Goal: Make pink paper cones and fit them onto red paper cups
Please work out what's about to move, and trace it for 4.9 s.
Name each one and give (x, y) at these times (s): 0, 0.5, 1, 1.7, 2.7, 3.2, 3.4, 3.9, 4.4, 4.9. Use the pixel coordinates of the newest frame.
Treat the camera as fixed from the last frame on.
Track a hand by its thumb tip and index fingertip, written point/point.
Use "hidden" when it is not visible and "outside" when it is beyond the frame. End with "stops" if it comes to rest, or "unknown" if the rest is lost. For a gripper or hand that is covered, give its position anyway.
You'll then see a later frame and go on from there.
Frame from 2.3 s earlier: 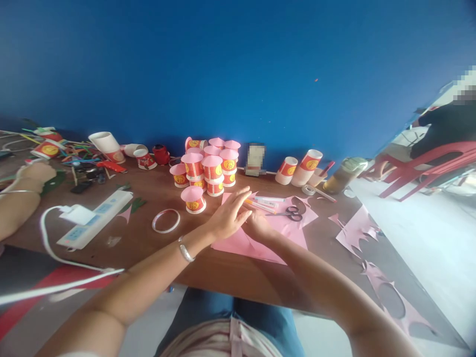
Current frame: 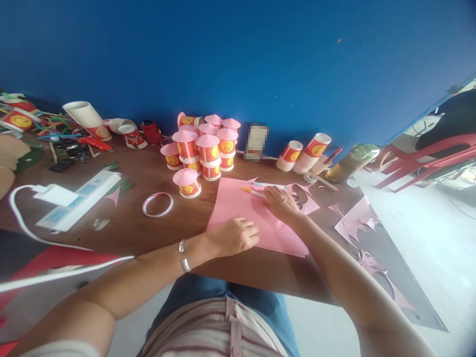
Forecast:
red paper cup with pink cone top: (187, 182) (187, 182) (187, 182) (187, 182) (173, 152) (167, 138) stops
thin tape ring: (158, 204) (158, 204) (158, 204) (158, 204) (158, 204) (158, 204) (158, 204) (158, 204) (159, 209) (238, 207)
left hand: (251, 237)/(246, 242) (220, 224)/(220, 231) unknown
right hand: (266, 198)/(262, 198) (264, 198)/(263, 197) (267, 198)/(264, 196) (260, 217)/(250, 218) (257, 218)/(248, 213) (258, 217)/(250, 215) (258, 217)/(251, 215) (258, 217)/(250, 213) (257, 217)/(249, 213) (275, 208)/(263, 201)

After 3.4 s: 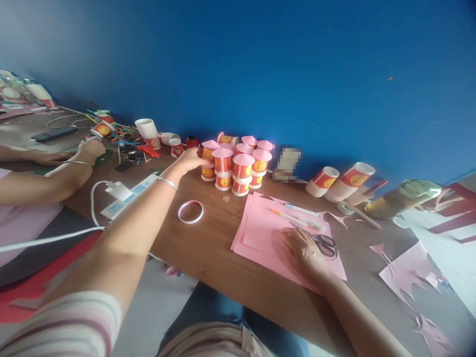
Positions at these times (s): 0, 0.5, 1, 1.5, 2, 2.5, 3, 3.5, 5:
thin tape ring: (190, 211) (190, 211) (193, 214) (268, 226) (265, 229) stops
left hand: (216, 165)/(211, 157) (199, 186)/(195, 173) (197, 223)/(201, 203) (266, 241)/(279, 217) (265, 238)/(276, 216) (257, 204)/(260, 191) (259, 207)/(261, 199) (262, 206)/(259, 208) (260, 208)/(264, 199)
right hand: (286, 241)/(278, 238) (287, 242)/(277, 236) (284, 241)/(275, 234) (307, 236)/(293, 225) (306, 232)/(299, 225) (307, 232)/(301, 223) (329, 218)/(325, 222) (319, 224)/(313, 224) (309, 221)/(305, 224)

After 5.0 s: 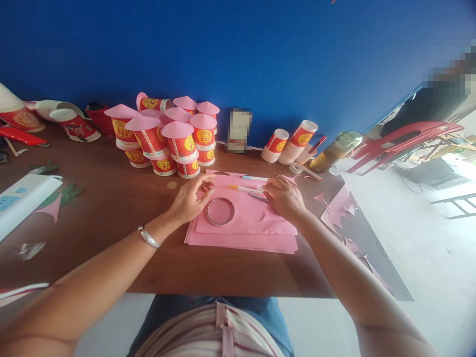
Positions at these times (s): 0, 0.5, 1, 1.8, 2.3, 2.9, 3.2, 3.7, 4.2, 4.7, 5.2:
white pen with orange end: (250, 190) (237, 188) (261, 179) (264, 184) (256, 185) (255, 185) (250, 185) (229, 186) (238, 190) (244, 223) (236, 235)
orange pen cap: (234, 187) (220, 187) (208, 180) (244, 179) stops
left hand: (212, 190)/(215, 178) (220, 195)/(222, 182) (213, 182)/(216, 181) (222, 190)/(224, 185) (222, 222)/(225, 203) (221, 224)/(221, 202) (221, 225)/(219, 205) (221, 224)/(218, 209) stops
right hand: (265, 191)/(262, 193) (247, 190)/(245, 189) (268, 175)/(271, 176) (277, 172)/(273, 180) (268, 177)/(266, 181) (265, 178)/(265, 182) (258, 178)/(258, 183) (226, 174)/(233, 181) (239, 180)/(244, 188) (244, 227)/(241, 227) (238, 244)/(234, 246)

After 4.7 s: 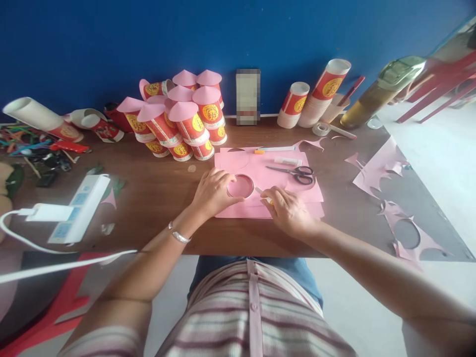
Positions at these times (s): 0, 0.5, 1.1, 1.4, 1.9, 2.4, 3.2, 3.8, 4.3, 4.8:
white pen with orange end: (263, 195) (256, 207) (245, 212) (240, 215) (252, 160) (242, 169) (212, 159) (227, 159) stops
left hand: (242, 198)/(235, 184) (241, 198)/(235, 185) (239, 197)/(234, 185) (239, 197)/(234, 185) (241, 198)/(235, 185) (242, 198)/(236, 182) (220, 160)/(222, 162) (235, 162)/(228, 159) (234, 162)/(229, 161) (233, 164)/(228, 164)
right hand: (263, 199)/(261, 199) (259, 214)/(255, 216) (250, 225)/(245, 226) (247, 235)/(241, 232) (250, 192)/(245, 169) (246, 195)/(236, 178) (245, 195)/(238, 165) (247, 193)/(239, 174) stops

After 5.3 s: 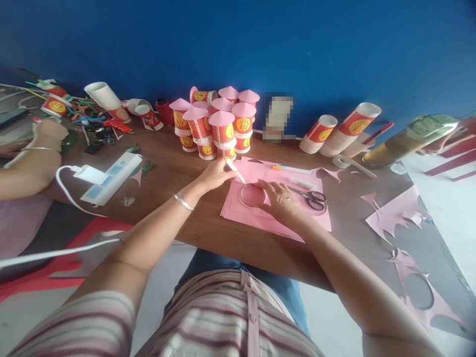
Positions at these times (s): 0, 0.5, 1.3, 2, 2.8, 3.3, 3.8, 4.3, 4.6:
white pen with orange end: (235, 170) (229, 188) (241, 220) (235, 198) (225, 153) (253, 163) (260, 161) stops
left hand: (239, 173)/(235, 171) (232, 189)/(228, 191) (235, 219)/(238, 227) (241, 198)/(234, 198) (229, 155)/(219, 154) (255, 165)/(252, 162) (260, 164)/(258, 163) (259, 162)/(258, 161) (260, 161)/(257, 158)
right hand: (259, 202)/(255, 183) (258, 202)/(255, 183) (257, 202)/(255, 183) (257, 201)/(255, 183) (258, 201)/(256, 185) (258, 203)/(255, 184) (257, 201)/(252, 185) (282, 177)/(275, 177) (282, 173)/(277, 168)

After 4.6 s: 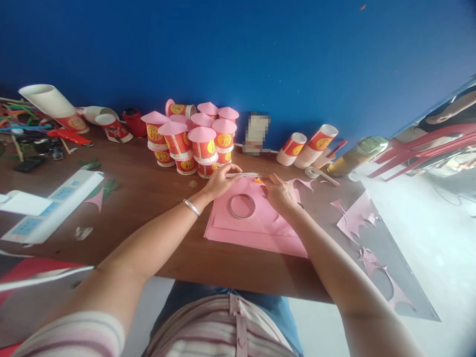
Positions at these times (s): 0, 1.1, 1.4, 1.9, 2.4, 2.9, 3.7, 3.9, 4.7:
thin tape ring: (241, 206) (241, 206) (241, 206) (241, 206) (234, 202) (184, 198) (178, 198) stops
white pen with orange end: (242, 176) (243, 177) (244, 178) (255, 178) (259, 183) (259, 183) (259, 183) (259, 183) hidden
orange pen cap: (259, 180) (263, 179) (262, 180) (270, 181) (276, 185) (274, 185) (271, 186) (271, 186) hidden
black-handled scissors: (290, 208) (290, 208) (290, 208) (290, 208) hidden hidden (284, 204) (286, 205) (314, 191)
pink paper sheet with cut edge: (260, 211) (260, 211) (260, 211) (260, 211) (260, 211) (260, 211) (259, 208) (258, 209) (251, 203)
left hand: (243, 176)/(240, 173) (245, 178)/(242, 176) (248, 180)/(244, 179) (252, 185)/(249, 174) (233, 213)/(241, 193) (199, 204)/(206, 190) (222, 215)/(222, 221) (227, 213)/(231, 211) (222, 164)/(223, 155)
right hand: (263, 186)/(258, 181) (263, 178)/(261, 177) (259, 180)/(257, 180) (268, 182)/(264, 181) (269, 181)/(265, 181) (270, 189)/(266, 190) (288, 207)/(284, 204) (294, 210)/(287, 206) (306, 198)/(305, 182)

